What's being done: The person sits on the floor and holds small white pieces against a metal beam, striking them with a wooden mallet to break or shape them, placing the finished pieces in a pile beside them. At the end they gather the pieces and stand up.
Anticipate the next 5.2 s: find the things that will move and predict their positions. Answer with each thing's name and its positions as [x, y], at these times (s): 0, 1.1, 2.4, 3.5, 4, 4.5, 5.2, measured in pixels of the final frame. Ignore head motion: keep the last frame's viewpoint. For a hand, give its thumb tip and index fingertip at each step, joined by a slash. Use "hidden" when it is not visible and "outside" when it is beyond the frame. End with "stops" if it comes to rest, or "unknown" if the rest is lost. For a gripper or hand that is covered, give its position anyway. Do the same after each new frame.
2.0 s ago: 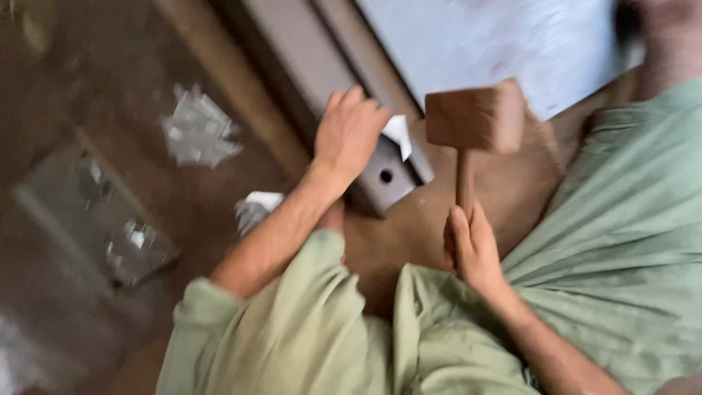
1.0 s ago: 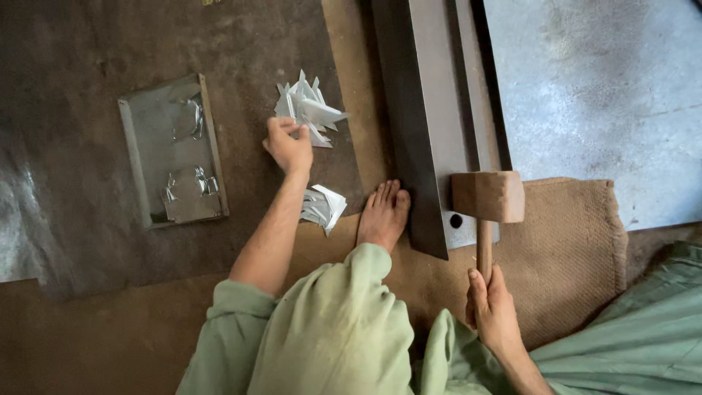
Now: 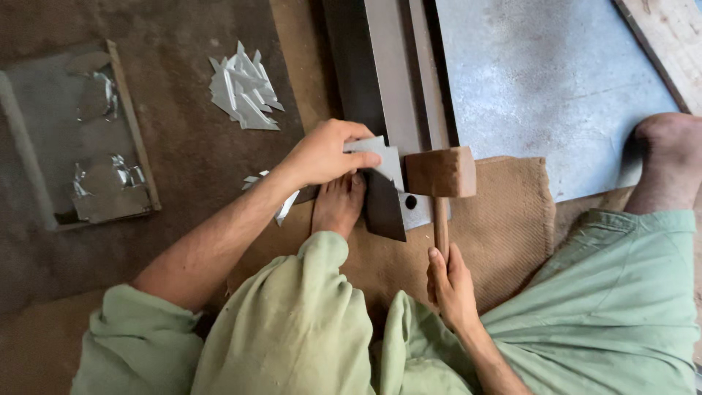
wooden mallet: [440, 183] [566, 197] [610, 194] [519, 164] [564, 231] [620, 219] [517, 166]
small triangular metal piece: [381, 156] [389, 162] [460, 142] [417, 202] [395, 161] [393, 161] [388, 166]
left hand: [373, 163]/[372, 151] [384, 161]/[377, 146] [445, 143]/[446, 140] [409, 212]/[407, 212] [386, 172]/[386, 175] [387, 172]/[387, 172] [393, 170]/[383, 172]
right hand: [434, 253]/[435, 266] [491, 260]/[470, 268] [528, 267]/[511, 276] [443, 250]/[457, 244] [490, 316]/[480, 300] [508, 289]/[490, 285] [473, 247]/[463, 273]

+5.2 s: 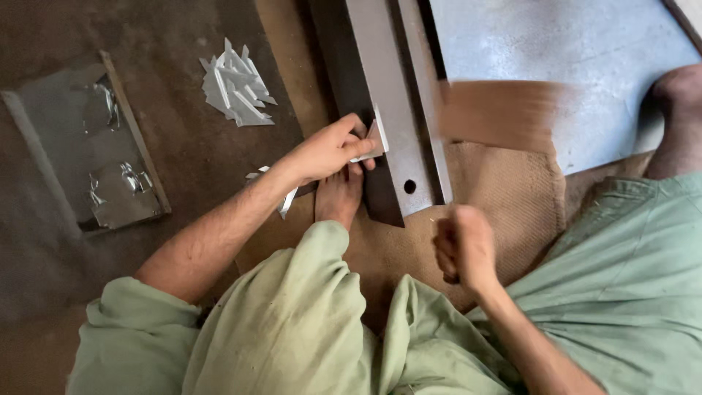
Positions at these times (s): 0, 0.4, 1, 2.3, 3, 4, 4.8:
wooden mallet: [496, 126] [508, 181] [519, 189] [430, 178] [429, 175] [421, 156] [493, 144]
small triangular metal piece: [374, 139] [380, 150] [414, 158] [276, 169] hidden hidden hidden
left hand: [373, 141]/[366, 144] [371, 151]/[366, 142] [415, 146]/[413, 150] [218, 100]/[171, 87] [344, 141]/[346, 128] [349, 137]/[348, 119] [354, 136]/[334, 111]
right hand: [456, 211]/[448, 237] [492, 270]/[492, 280] [455, 249]/[450, 262] [426, 248]/[428, 264] [429, 246]/[428, 260] [418, 245]/[420, 259] [456, 220]/[443, 246]

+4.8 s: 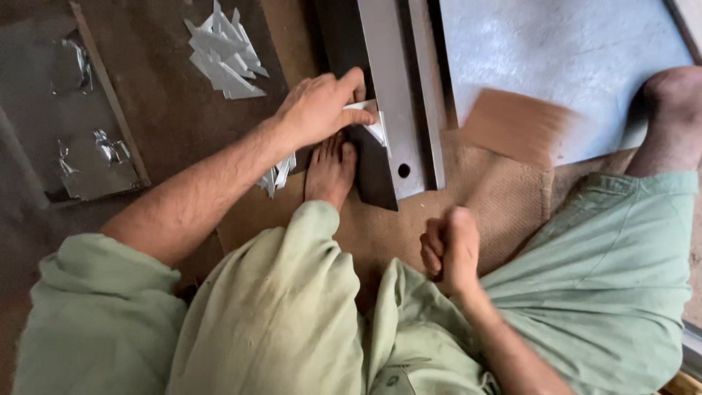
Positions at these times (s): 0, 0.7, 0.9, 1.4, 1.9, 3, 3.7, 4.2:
wooden mallet: [510, 135] [496, 113] [516, 131] [502, 110] [544, 108] [560, 166] [557, 132] [489, 106]
small triangular metal piece: [373, 121] [409, 119] [407, 120] [425, 132] [403, 182] [381, 111] [375, 110] [367, 116]
left hand: [369, 119]/[351, 91] [401, 114]/[399, 118] [399, 123]/[401, 125] [427, 134]/[434, 122] [407, 184]/[404, 167] [370, 116]/[372, 125] [370, 117]/[365, 119] [366, 122]/[354, 123]
right hand: [468, 208]/[452, 231] [455, 191]/[447, 202] [468, 202]/[458, 213] [453, 197]/[459, 206] [424, 193]/[453, 187] [458, 220]/[458, 214] [478, 208]/[457, 229] [475, 193]/[446, 207]

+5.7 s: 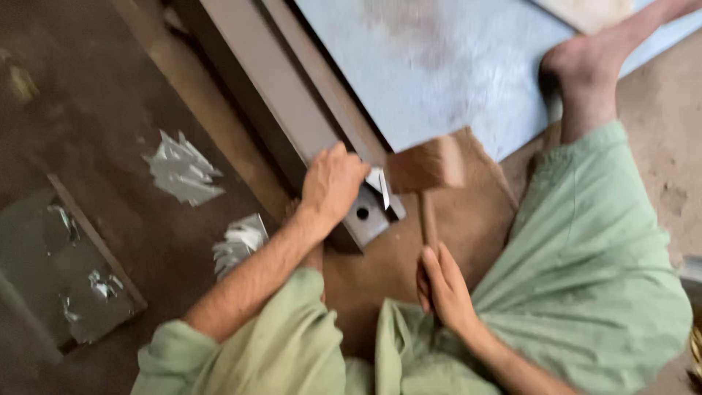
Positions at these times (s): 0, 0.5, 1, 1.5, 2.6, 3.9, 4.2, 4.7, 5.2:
wooden mallet: [426, 176] [392, 198] [380, 207] [385, 198] [503, 177] [386, 177] [446, 167] [420, 154] [422, 139]
small triangular metal piece: [378, 183] [265, 211] [257, 224] hidden hidden hidden hidden hidden hidden
small triangular metal piece: hidden hidden [190, 190] [299, 191] [324, 186] [320, 184] [374, 149] [364, 172] [372, 197]
left hand: [354, 174]/[360, 178] [240, 220]/[234, 213] [212, 189]/[171, 191] [287, 198]/[287, 176] [318, 187]/[308, 170] [314, 186]/[297, 165] [351, 164]/[355, 158] [343, 176]/[347, 178] [363, 204]/[363, 194]
right hand: [429, 254]/[426, 270] [404, 264]/[416, 274] [399, 265]/[417, 268] [409, 267]/[417, 273] [441, 255]/[435, 280] [406, 257]/[411, 263] [438, 255]/[443, 268] [407, 230]/[412, 243] [398, 239]/[414, 228]

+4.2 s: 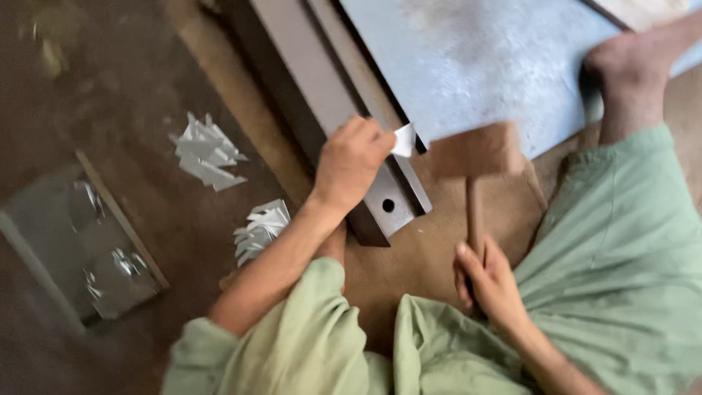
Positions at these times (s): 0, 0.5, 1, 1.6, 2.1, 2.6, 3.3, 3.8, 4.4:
wooden mallet: [475, 161] [449, 147] [454, 131] [417, 163] [549, 164] [400, 163] [396, 162] [532, 166] [470, 181]
small triangular metal piece: [404, 139] [386, 163] [396, 188] [344, 165] [344, 165] [341, 166] [337, 178] [399, 176] [394, 182]
left hand: [379, 154]/[383, 148] [367, 166]/[371, 169] [391, 194]/[393, 184] [334, 177]/[337, 188] [333, 176]/[336, 186] [332, 175]/[335, 185] [336, 181]/[324, 187] [382, 163]/[383, 168] [377, 170]/[377, 175]
right hand: [461, 250]/[465, 264] [432, 223]/[436, 237] [423, 233]/[439, 222] [415, 244]/[417, 242] [464, 261]/[456, 245] [418, 243]/[421, 256] [429, 233]/[427, 252] [475, 246]/[476, 262] [450, 256]/[445, 272]

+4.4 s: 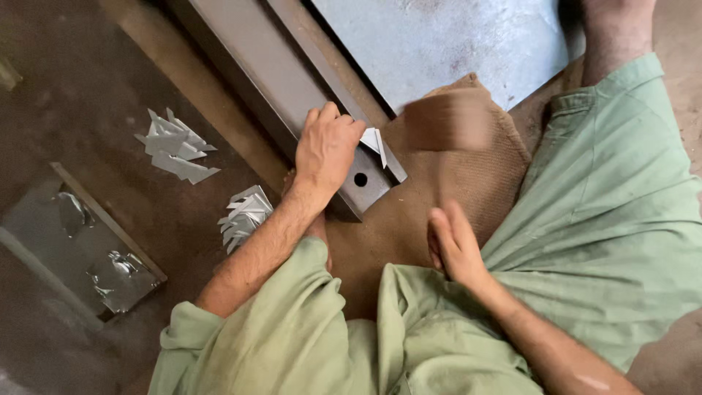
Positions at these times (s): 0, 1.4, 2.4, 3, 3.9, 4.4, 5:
wooden mallet: [450, 132] [395, 163] [473, 154] [504, 102] [439, 141] [404, 108] [430, 62]
small triangular metal piece: [373, 143] [261, 189] hidden hidden hidden hidden hidden
small triangular metal piece: [195, 172] [190, 168] [299, 149] [314, 152] [316, 134] [364, 137] [368, 214]
left hand: [351, 133]/[353, 138] [213, 167]/[178, 172] [308, 154]/[302, 139] [314, 152]/[301, 139] [308, 138]/[296, 133] [344, 139]/[349, 143] [378, 201]/[378, 168]
right hand: [435, 212]/[432, 229] [411, 232]/[418, 240] [416, 232]/[423, 236] [440, 198]/[439, 232] [443, 218]/[446, 237] [410, 195]/[413, 206] [395, 202]/[410, 183]

